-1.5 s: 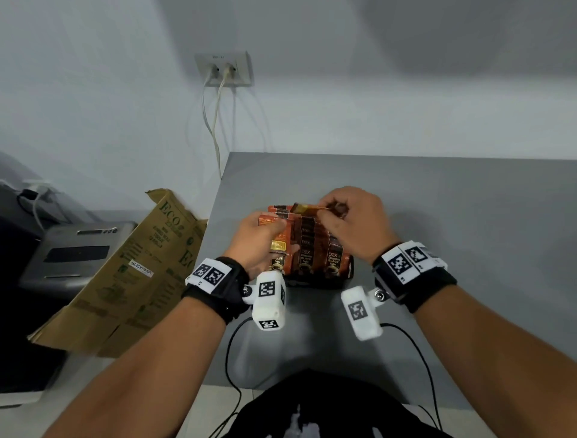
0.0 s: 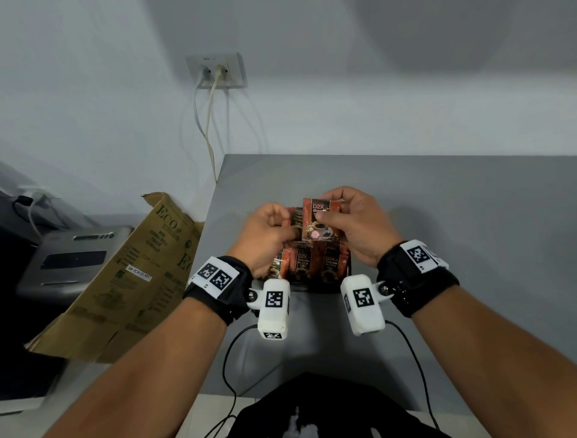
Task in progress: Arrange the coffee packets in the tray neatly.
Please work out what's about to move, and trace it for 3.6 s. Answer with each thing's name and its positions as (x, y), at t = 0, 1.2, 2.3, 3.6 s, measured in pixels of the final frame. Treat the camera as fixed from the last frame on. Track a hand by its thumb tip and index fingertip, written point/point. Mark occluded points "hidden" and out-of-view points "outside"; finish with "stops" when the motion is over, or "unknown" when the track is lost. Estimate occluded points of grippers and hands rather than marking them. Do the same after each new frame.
orange and black coffee packet: (320, 219) (314, 217) (298, 231) hidden
left hand: (299, 235)/(292, 220) (304, 226)/(294, 212) (305, 251)/(303, 222) (290, 248)/(282, 217)
right hand: (316, 218)/(319, 204) (328, 215)/(324, 213) (303, 229)/(299, 221) (313, 249)/(326, 217)

